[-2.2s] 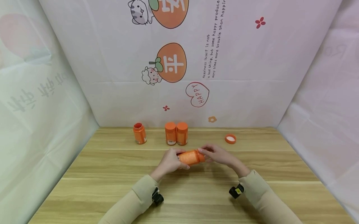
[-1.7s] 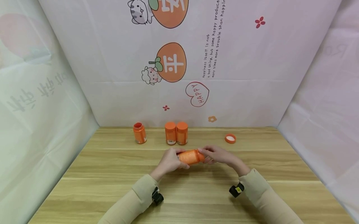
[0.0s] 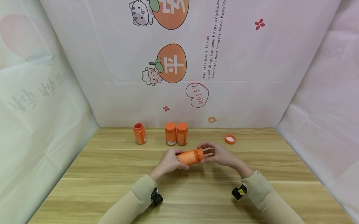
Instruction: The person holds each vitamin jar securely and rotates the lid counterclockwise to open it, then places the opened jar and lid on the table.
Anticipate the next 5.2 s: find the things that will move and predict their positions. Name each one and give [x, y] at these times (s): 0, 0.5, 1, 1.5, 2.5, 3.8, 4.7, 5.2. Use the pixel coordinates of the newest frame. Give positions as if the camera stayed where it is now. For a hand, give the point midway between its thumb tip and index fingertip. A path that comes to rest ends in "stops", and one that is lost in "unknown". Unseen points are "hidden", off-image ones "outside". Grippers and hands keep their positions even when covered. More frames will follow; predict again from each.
orange vitamin jar: [188, 158] [188, 158] [188, 158] [188, 158] [186, 155] [175, 152] [162, 149] [158, 147]
orange jar lid: [201, 155] [202, 155] [202, 155] [202, 153] [204, 150] [211, 152] [219, 151] [221, 152]
left hand: [192, 160] [192, 160] [192, 160] [192, 160] [190, 158] [181, 154] [167, 150] [163, 148]
right hand: [203, 155] [204, 155] [205, 155] [205, 154] [206, 150] [214, 152] [221, 151] [223, 151]

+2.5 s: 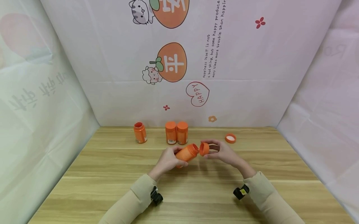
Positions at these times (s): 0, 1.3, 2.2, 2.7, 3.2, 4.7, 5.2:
orange vitamin jar: [186, 154] [176, 151] [163, 148] [158, 146] [154, 146] [140, 142] [138, 142]
orange jar lid: [204, 149] [212, 151] [219, 150] [221, 151] [224, 150] [232, 148] [233, 147]
left hand: [190, 157] [181, 153] [168, 149] [163, 147] [158, 147] [145, 144] [143, 143]
right hand: [206, 149] [214, 151] [221, 150] [223, 150] [226, 149] [234, 148] [235, 147]

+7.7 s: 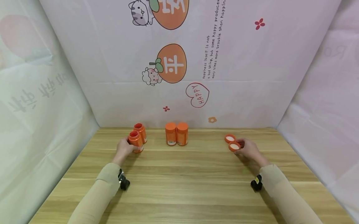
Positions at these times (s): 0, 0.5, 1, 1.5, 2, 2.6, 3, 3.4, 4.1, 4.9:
left hand: [139, 143] [139, 143] [140, 144] [139, 143] [136, 144] [136, 148] [139, 150] [142, 152] [150, 152] [158, 153]
right hand: [238, 147] [239, 146] [238, 146] [239, 147] [241, 148] [244, 151] [242, 154] [239, 157] [232, 158] [222, 155]

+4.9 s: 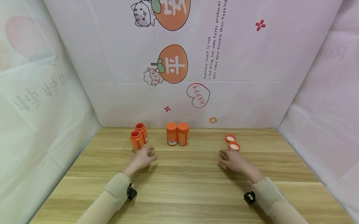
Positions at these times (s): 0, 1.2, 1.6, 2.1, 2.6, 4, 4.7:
left hand: [159, 152] [167, 145] [169, 143] [171, 141] [174, 139] [175, 138] [175, 142]
right hand: [222, 155] [215, 152] [214, 151] [212, 151] stops

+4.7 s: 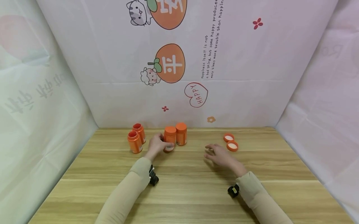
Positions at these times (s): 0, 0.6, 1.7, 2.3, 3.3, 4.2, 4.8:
orange vitamin jar: [170, 139] [171, 142] [176, 147] [178, 149] [181, 153] [184, 157] [187, 159]
left hand: [173, 142] [174, 145] [178, 150] [180, 152] [183, 157] [186, 161] [188, 163]
right hand: [208, 151] [207, 152] [204, 152] [202, 152] [200, 150] [198, 148] [195, 149]

